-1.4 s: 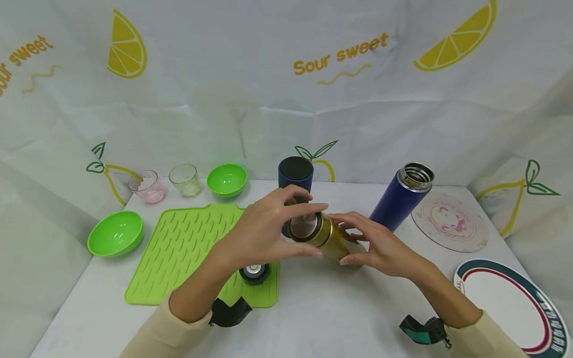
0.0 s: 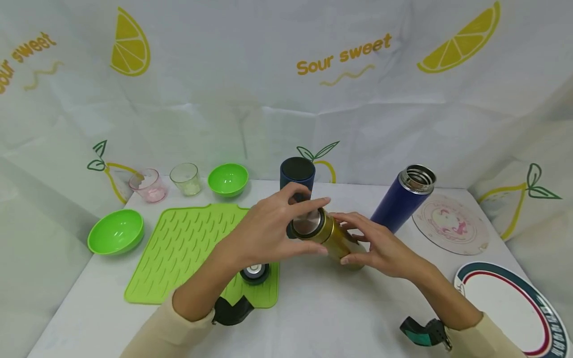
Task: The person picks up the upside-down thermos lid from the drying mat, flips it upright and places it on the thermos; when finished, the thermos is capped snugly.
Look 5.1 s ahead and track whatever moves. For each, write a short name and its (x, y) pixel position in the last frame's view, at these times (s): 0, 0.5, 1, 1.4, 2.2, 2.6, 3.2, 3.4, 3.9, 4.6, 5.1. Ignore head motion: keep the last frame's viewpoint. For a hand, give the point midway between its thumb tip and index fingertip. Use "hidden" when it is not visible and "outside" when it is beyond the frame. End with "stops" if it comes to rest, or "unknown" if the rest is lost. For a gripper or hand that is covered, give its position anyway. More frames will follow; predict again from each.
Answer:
gold thermos body: (338, 243) (338, 243) (336, 243) (337, 243) (337, 243) (342, 242) (342, 221) (343, 214) (345, 211) stops
gold lid with silver top: (311, 223) (311, 224) (307, 223) (309, 225) (310, 224) (322, 215) (344, 186) (349, 179) (357, 176) stops
blue lid with black top: (255, 271) (255, 271) (255, 271) (255, 271) (255, 271) (255, 271) (255, 271) (255, 271) (255, 271) (255, 267) (260, 258)
left hand: (333, 229) (331, 228) (328, 229) (323, 243) (322, 238) (314, 226) (268, 224) (267, 231) (265, 252) (266, 274) (271, 263)
right hand: (343, 239) (344, 240) (341, 238) (342, 241) (342, 241) (349, 235) (357, 212) (358, 207) (359, 204) (361, 204) (370, 211)

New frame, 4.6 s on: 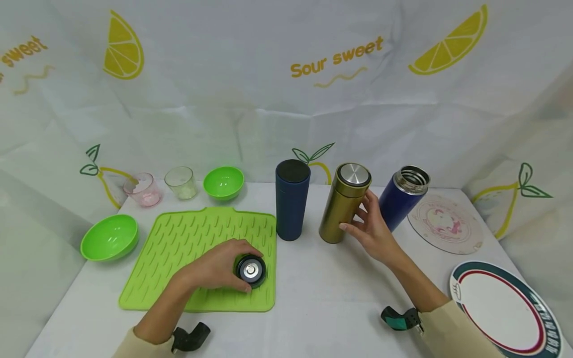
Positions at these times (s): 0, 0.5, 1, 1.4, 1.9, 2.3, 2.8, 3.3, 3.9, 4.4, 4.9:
blue lid with black top: (251, 271) (256, 261) (290, 244) (311, 238) (313, 241) (313, 240) (312, 238) (313, 235) (310, 239) (311, 239) (304, 242)
left hand: (262, 277) (267, 266) (301, 246) (320, 241) (319, 242) (319, 241) (313, 231) (316, 237) (320, 240) (320, 249) (314, 252)
right hand: (356, 205) (365, 212) (372, 227) (346, 239) (333, 245) (333, 243) (331, 245) (334, 237) (331, 244) (332, 248) (345, 250)

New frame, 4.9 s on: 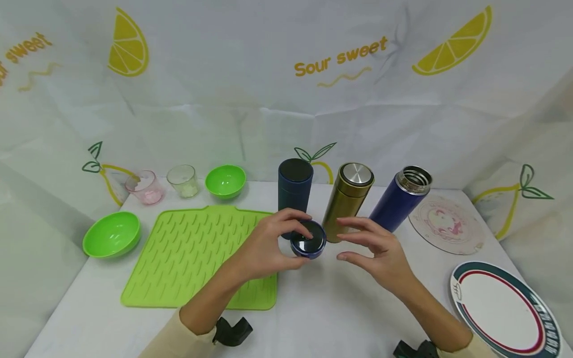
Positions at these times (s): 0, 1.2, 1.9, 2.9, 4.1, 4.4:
blue lid with black top: (308, 240) (294, 240) (297, 231) (336, 225) (333, 227) (332, 230)
blue thermos body with steel rim: (397, 202) (398, 203) (394, 220) (361, 252) stops
left hand: (316, 251) (304, 251) (306, 241) (346, 234) (341, 239) (345, 236)
right hand: (347, 248) (413, 201) (408, 221) (366, 246) stops

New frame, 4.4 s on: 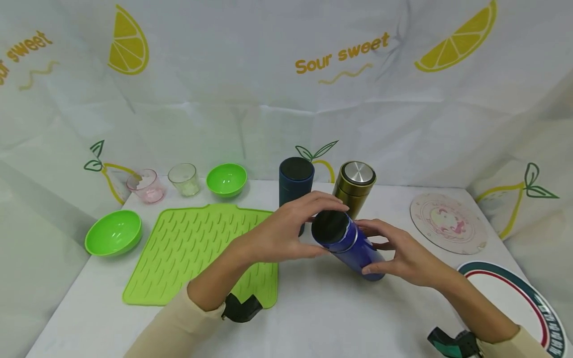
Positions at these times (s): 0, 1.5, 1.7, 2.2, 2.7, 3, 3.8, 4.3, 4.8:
left hand: (346, 235) (353, 235) (347, 236) (346, 239) (346, 240) (349, 233) (348, 237) (341, 255) (339, 256)

